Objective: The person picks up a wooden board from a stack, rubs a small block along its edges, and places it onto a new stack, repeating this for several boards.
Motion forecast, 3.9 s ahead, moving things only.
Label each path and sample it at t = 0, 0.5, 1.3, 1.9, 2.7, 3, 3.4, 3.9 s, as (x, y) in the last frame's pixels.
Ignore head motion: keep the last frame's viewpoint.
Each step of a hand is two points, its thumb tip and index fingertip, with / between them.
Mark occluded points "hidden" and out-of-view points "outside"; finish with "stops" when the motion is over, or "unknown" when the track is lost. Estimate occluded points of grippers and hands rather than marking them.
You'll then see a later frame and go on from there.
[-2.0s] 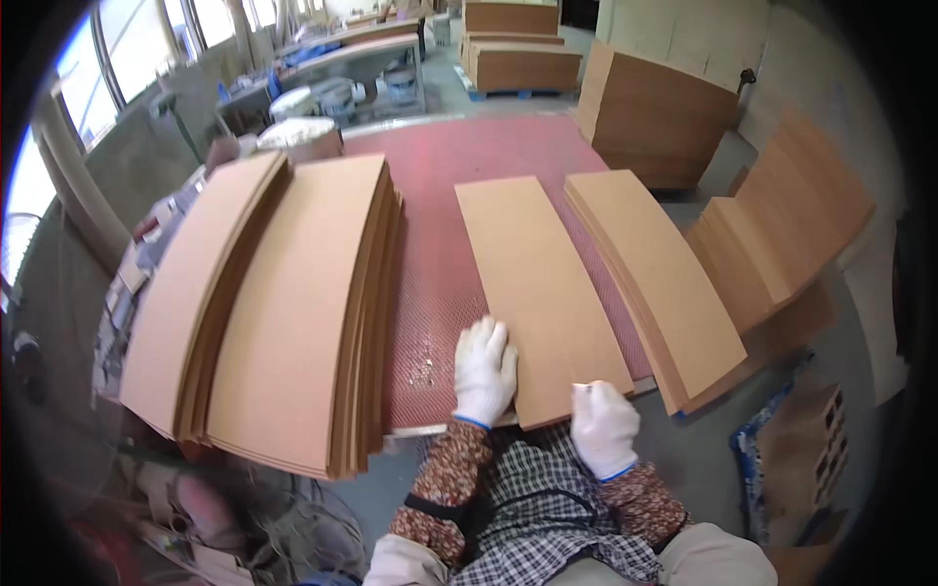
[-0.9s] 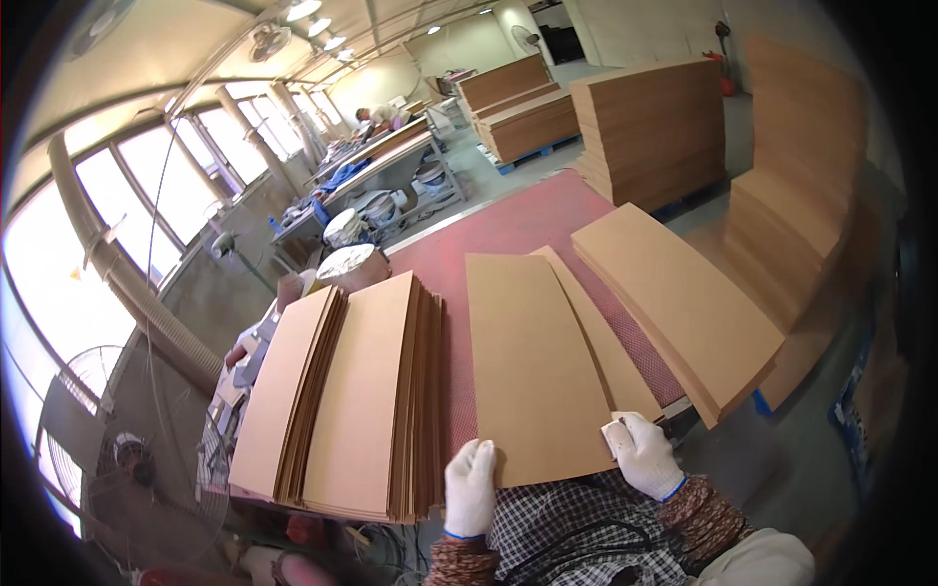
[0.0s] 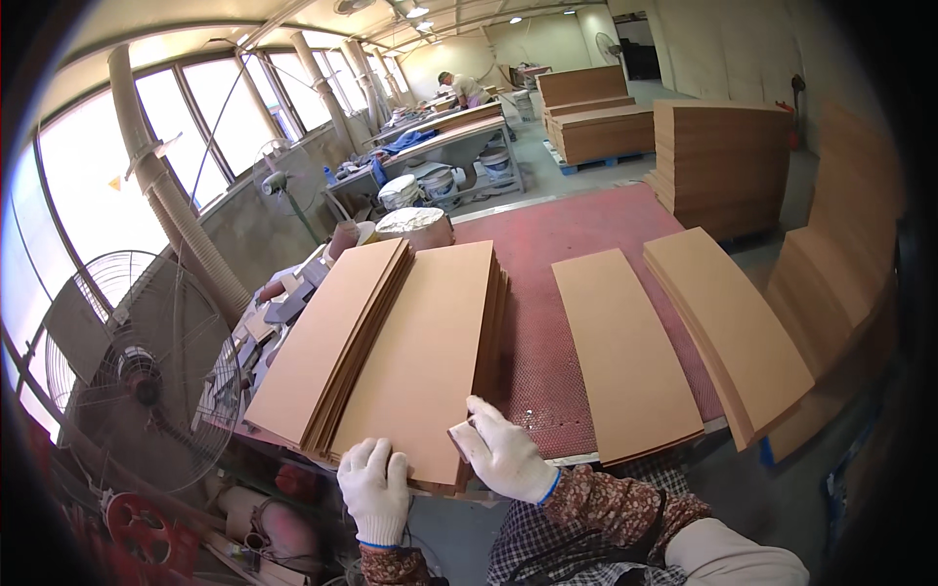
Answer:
thin tan wooden board: (425, 346) (413, 331) stops
small sanding block: (467, 439) (522, 434) (686, 439) hidden hidden (673, 436) (676, 426) hidden
left hand: (400, 461)/(390, 449) (395, 466)/(383, 448) (590, 404)/(576, 388) (599, 374)/(580, 357) (589, 379)/(576, 356) (580, 379)/(562, 355) stops
right hand: (458, 431)/(460, 431) (512, 426)/(526, 436) (683, 435)/(694, 444) (668, 433)/(678, 431) (665, 410)/(671, 411) (669, 435)/(682, 444) (671, 426)/(684, 434) (649, 371)/(659, 371)

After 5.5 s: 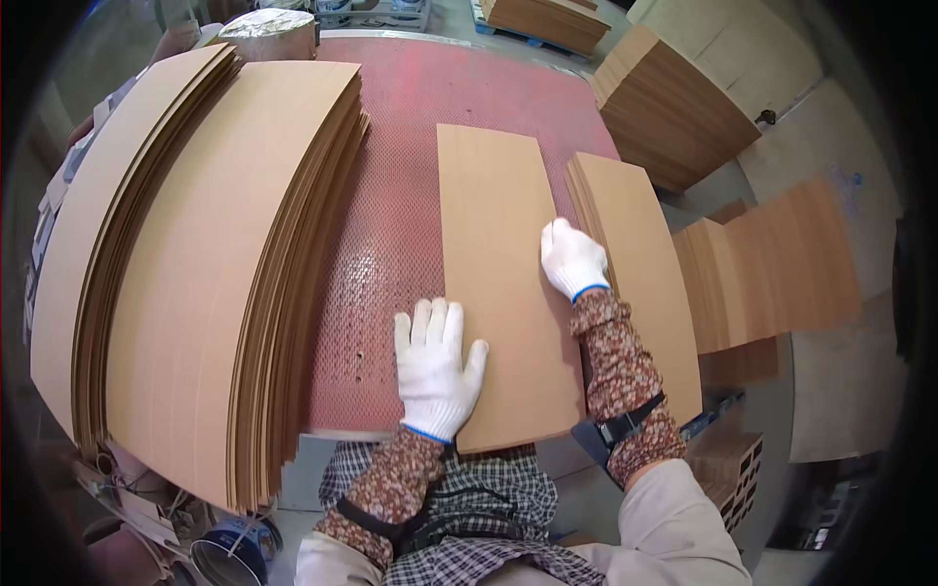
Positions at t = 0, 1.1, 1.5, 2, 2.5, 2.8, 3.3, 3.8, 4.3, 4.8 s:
small sanding block: hidden (554, 431) (551, 385) hidden hidden hidden (556, 274) (568, 433) (549, 450) (540, 329)
left hand: (477, 346)/(454, 309) (478, 339)/(454, 303) (477, 332)/(452, 293) (491, 350)/(466, 300) (505, 397)/(480, 356) (509, 387)/(487, 346) (501, 362)/(479, 330) (494, 356)/(470, 324) stops
right hand: (544, 232)/(558, 237) (547, 430)/(560, 444) (547, 385)/(562, 396) (534, 193)/(543, 200) (527, 153)/(529, 154) (535, 152)/(535, 157) (552, 279)/(563, 282) (562, 431)/(572, 444) (543, 449)/(556, 461) (537, 330)/(551, 338)

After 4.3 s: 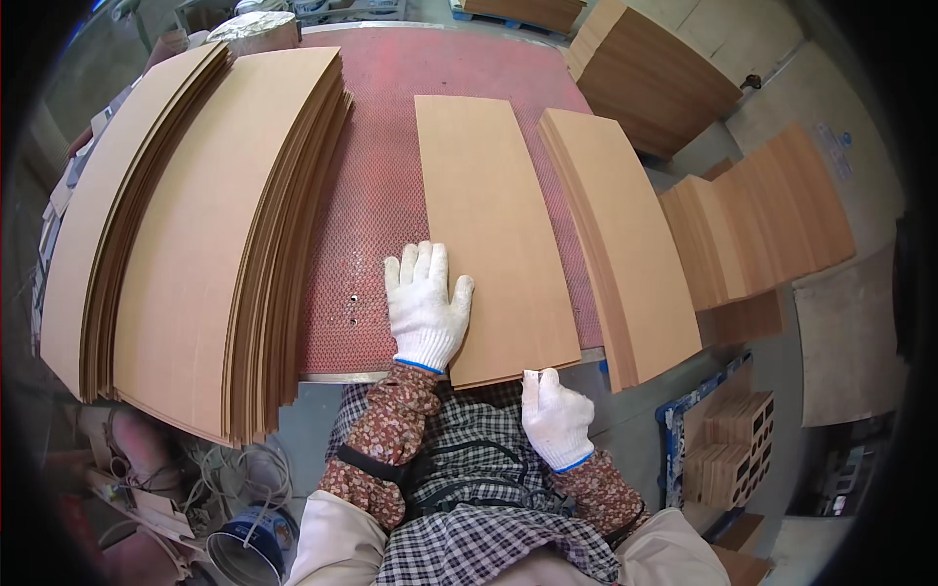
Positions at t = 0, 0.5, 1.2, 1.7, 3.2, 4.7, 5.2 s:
small sanding block: (532, 381) (508, 257) hidden hidden (512, 387) hidden (483, 205)
left hand: (464, 280)/(438, 247) (467, 286)/(437, 250) (475, 334)/(445, 292) (466, 291)/(437, 250) (451, 280)/(434, 253) (484, 355)/(462, 316) (460, 289)/(440, 256)
right hand: (525, 379)/(540, 393) (506, 258)/(521, 266) (470, 112)/(480, 118) (471, 111)/(481, 119) (504, 384)/(522, 400) (467, 124)/(476, 127) (477, 202)/(495, 211)

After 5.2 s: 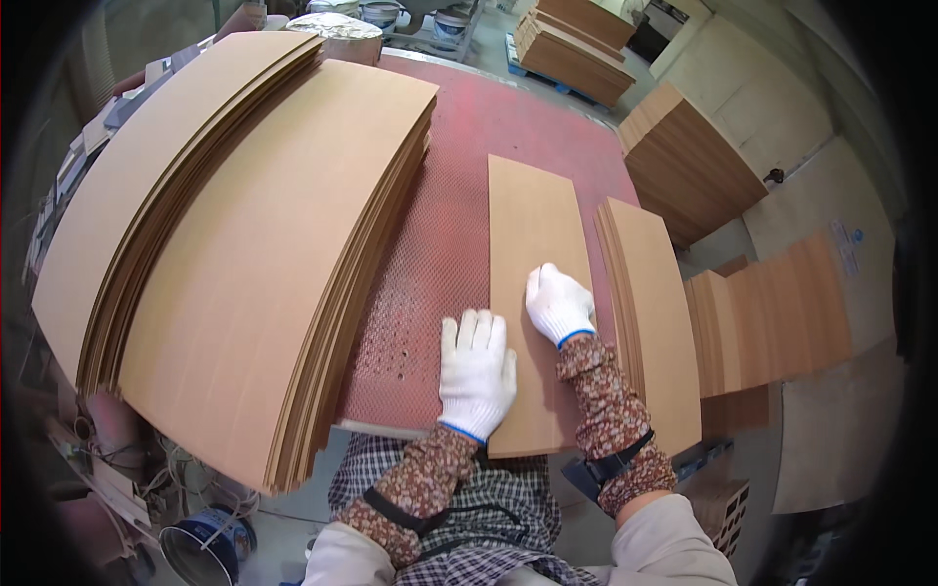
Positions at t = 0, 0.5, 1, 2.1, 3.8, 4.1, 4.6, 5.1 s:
thin tan wooden board: (542, 296) (542, 296) (542, 296) (542, 296) (542, 296) (542, 296) (556, 310) (518, 320)
small sanding block: (535, 275) (537, 423) (521, 453) (511, 204) (517, 425) (555, 439) (593, 419) (571, 446)
left hand: (508, 354)/(496, 319) (505, 348)/(494, 315) (504, 351)/(498, 320) (504, 366)/(498, 329) (496, 344)/(497, 324) (501, 353)/(498, 341) (507, 429)/(501, 405) (475, 422)/(467, 398)
right hand: (532, 272)/(543, 283) (532, 420)/(545, 432) (516, 452)/(528, 465) (510, 203)/(518, 211) (513, 423)/(527, 435) (552, 437)/(558, 451) (596, 414)/(595, 425) (575, 439)/(570, 447)

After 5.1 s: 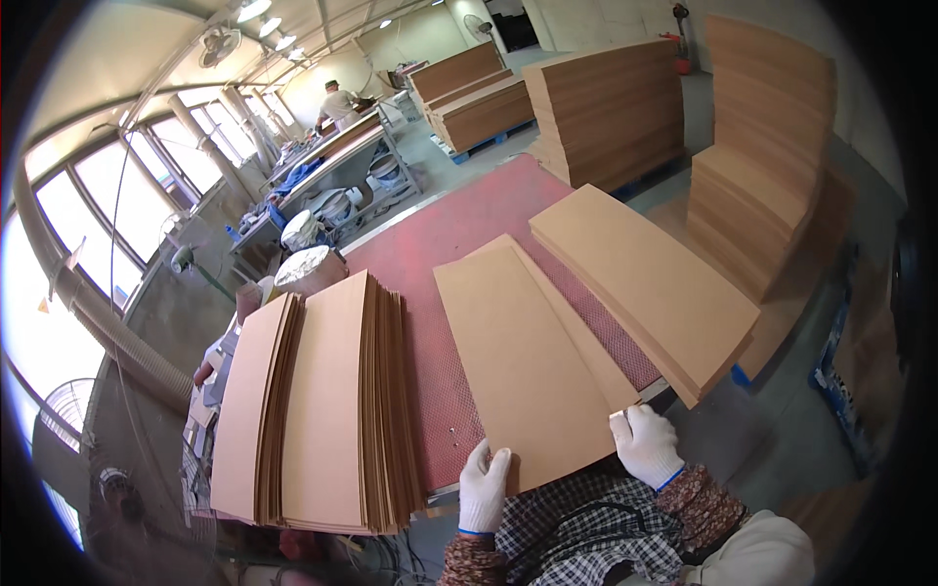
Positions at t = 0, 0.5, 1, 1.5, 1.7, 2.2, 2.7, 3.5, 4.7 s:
thin tan wooden board: (520, 363) (445, 367) (354, 396) (339, 397) stops
small sanding block: (620, 425) (559, 463) (422, 499) (395, 495) (484, 467) (635, 412) (629, 411) (539, 269) (544, 277)
left hand: (503, 449)/(502, 436) (400, 483)/(401, 461) (350, 511)/(337, 505) (319, 508)/(310, 500) (370, 511)/(356, 492) (522, 395)/(505, 380) (531, 395)/(506, 377) (536, 404)/(509, 380) (529, 399)/(506, 381)
right hand: (614, 419)/(625, 426) (551, 451)/(545, 438) (410, 494)/(412, 473) (381, 490)/(394, 479) (471, 476)/(484, 468) (630, 412)/(646, 417) (624, 409)/(640, 414) (535, 272)/(549, 269) (543, 281)/(554, 277)

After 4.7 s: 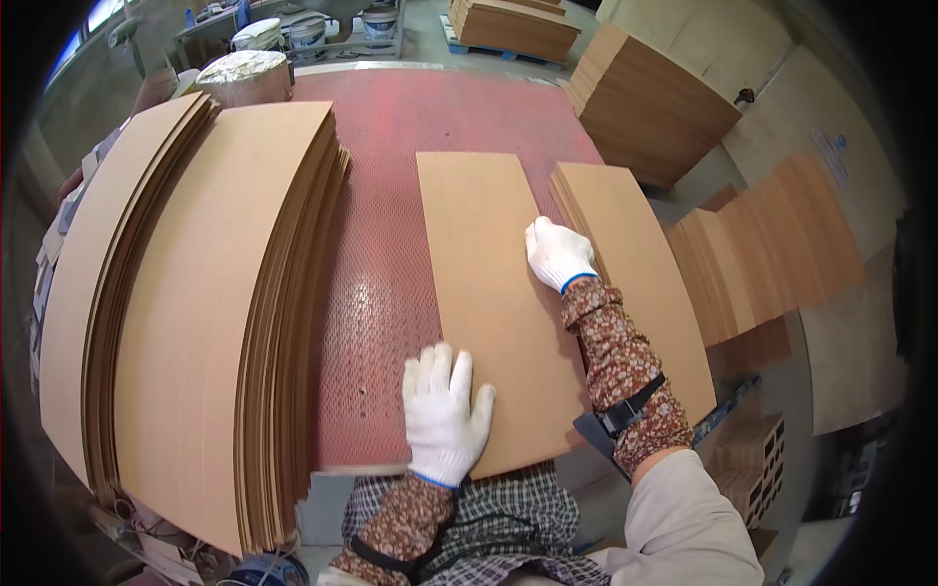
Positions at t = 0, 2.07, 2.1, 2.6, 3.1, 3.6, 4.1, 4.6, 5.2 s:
small sanding block: (532, 230) hidden hidden hidden (516, 241) (553, 411) (542, 452) (525, 351) hidden
left hand: (482, 390)/(464, 360) (477, 394)/(459, 354) (476, 395)/(459, 355) (492, 415)/(470, 377) (477, 380)/(457, 346) (477, 385)/(460, 360) (478, 386)/(459, 359) (478, 368)/(457, 337) (515, 439)/(492, 403)
right hand: (531, 235)/(542, 236) (496, 195)/(506, 197) (493, 186)/(503, 189) (492, 157)/(494, 159) (513, 246)/(527, 247) (547, 411)/(564, 419) (538, 452)/(553, 464) (521, 352)/(536, 361) (497, 185)/(505, 189)

